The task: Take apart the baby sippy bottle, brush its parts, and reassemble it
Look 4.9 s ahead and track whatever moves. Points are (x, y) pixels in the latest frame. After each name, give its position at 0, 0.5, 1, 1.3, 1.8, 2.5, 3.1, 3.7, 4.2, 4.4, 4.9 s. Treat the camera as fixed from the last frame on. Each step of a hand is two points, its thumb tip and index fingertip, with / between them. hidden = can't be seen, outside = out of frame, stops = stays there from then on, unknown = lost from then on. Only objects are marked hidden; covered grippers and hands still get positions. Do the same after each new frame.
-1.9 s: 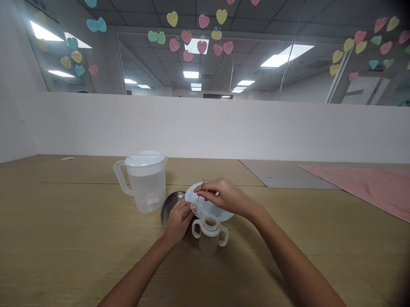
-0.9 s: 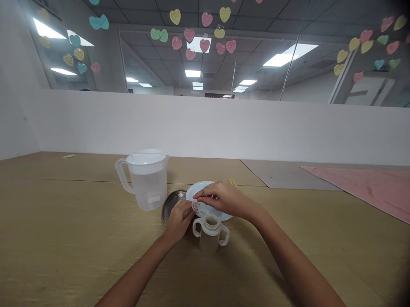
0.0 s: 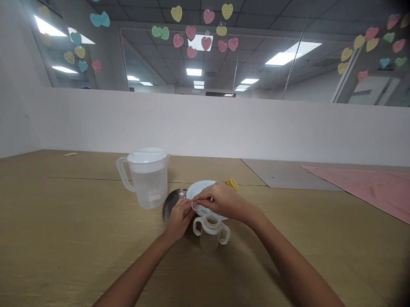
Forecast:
right hand: (196, 201)/(197, 209) (196, 203)/(195, 209) (197, 203)/(201, 211) (196, 204)/(200, 209) (197, 205)/(199, 210) (191, 204)/(192, 212) (183, 211)/(183, 216) (192, 208)/(197, 216) (194, 212)/(199, 215) (193, 205)/(197, 214) (192, 205)/(191, 211)

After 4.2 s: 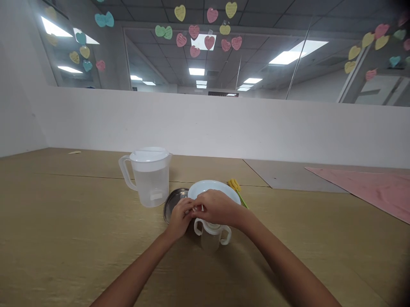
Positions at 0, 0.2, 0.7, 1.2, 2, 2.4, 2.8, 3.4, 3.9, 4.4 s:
thin wire straw brush: hidden hidden hidden hidden hidden (205, 197) (219, 170) (215, 187) hidden hidden
clear weighted straw with round top: hidden hidden hidden (195, 207) (199, 207) (201, 208) (203, 206) (202, 208) (201, 203) (211, 196)
right hand: (195, 212)/(200, 214) (194, 205)/(198, 214) (193, 205)/(193, 211) (197, 204)/(198, 207) (192, 192)/(195, 199) (207, 184)/(207, 190) (243, 150)/(243, 154) (231, 171)/(233, 170) (205, 209)/(199, 206) (209, 194)/(208, 195)

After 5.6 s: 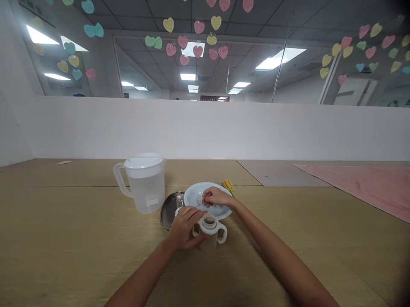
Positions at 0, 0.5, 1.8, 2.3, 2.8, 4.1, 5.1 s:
clear weighted straw with round top: (202, 202) (203, 190) (207, 229) stops
white screw collar with nipple: (179, 211) (179, 211) (179, 199) (194, 196) (194, 194) (209, 182) (206, 202)
left hand: (208, 235)/(208, 214) (208, 236)/(208, 214) (179, 198)/(178, 198) (186, 207)/(186, 205) (185, 203)/(189, 197) (190, 205)/(192, 203) (193, 208)/(193, 212)
right hand: (206, 201)/(203, 203) (203, 189)/(198, 192) (201, 204)/(193, 196) (190, 209)/(185, 194) (191, 208)/(186, 190) (206, 190)/(200, 180) (204, 200)/(201, 196)

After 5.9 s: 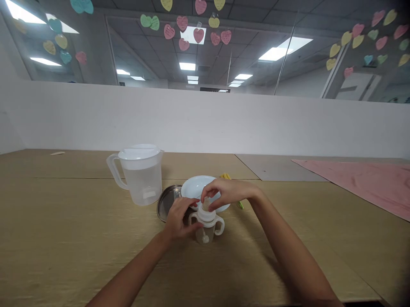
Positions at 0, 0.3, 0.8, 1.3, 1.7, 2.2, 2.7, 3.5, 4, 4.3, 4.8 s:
left hand: (203, 225)/(199, 204) (210, 232)/(203, 204) (209, 229)/(202, 205) (209, 229)/(202, 205) (207, 228)/(201, 203) (208, 229)/(202, 206) (207, 229)/(202, 205) (207, 227)/(203, 203) (205, 225)/(203, 201) (209, 228)/(203, 200) (208, 227)/(202, 204)
right hand: (210, 212)/(203, 205) (213, 211)/(202, 208) (210, 206)/(201, 208) (208, 208)/(201, 208) (211, 205)/(199, 207) (200, 203)/(196, 201) (209, 222)/(197, 204) (201, 218)/(200, 205) (211, 221)/(195, 204) (212, 221)/(195, 204) (207, 219)/(200, 205)

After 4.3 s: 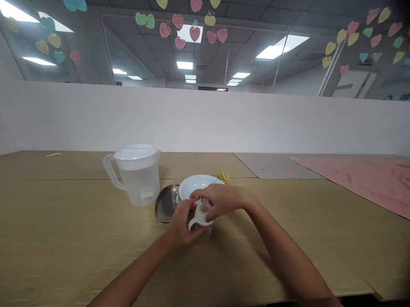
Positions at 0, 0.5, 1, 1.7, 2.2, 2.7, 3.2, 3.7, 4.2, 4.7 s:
clear dome bottle cap: (176, 195) (176, 195) (176, 195) (176, 195) (176, 195) (176, 195) (176, 195) (176, 195) (173, 196) (172, 186)
left hand: (206, 227)/(200, 199) (205, 226)/(199, 203) (206, 226)/(201, 206) (207, 225)/(204, 208) (207, 225)/(205, 205) (208, 225)/(204, 204) (180, 197)/(184, 193) (176, 197)/(176, 190) (175, 200)/(172, 191) (178, 194)/(171, 184)
right hand: (208, 220)/(192, 203) (204, 218)/(197, 204) (205, 217)/(203, 209) (203, 222)/(195, 204) (202, 222)/(195, 202) (202, 220)/(196, 203) (195, 225)/(194, 197) (195, 226)/(194, 198) (195, 227)/(193, 198) (185, 202)/(178, 178)

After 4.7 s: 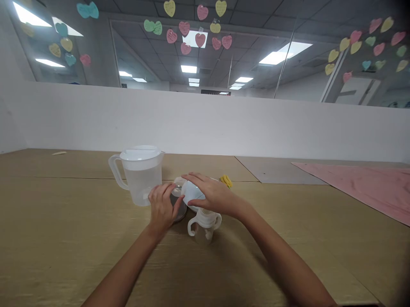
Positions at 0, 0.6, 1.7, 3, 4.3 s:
clear dome bottle cap: (179, 187) (203, 192) (206, 205) (204, 206) (210, 207)
left hand: (181, 195)/(174, 185) (202, 230)/(196, 195) (204, 228)/(203, 211) (204, 228)/(204, 209) (208, 232)/(204, 213)
right hand: (188, 203)/(181, 179) (204, 190)/(197, 184) (208, 212)/(198, 202) (207, 211)/(197, 204) (210, 219)/(200, 205)

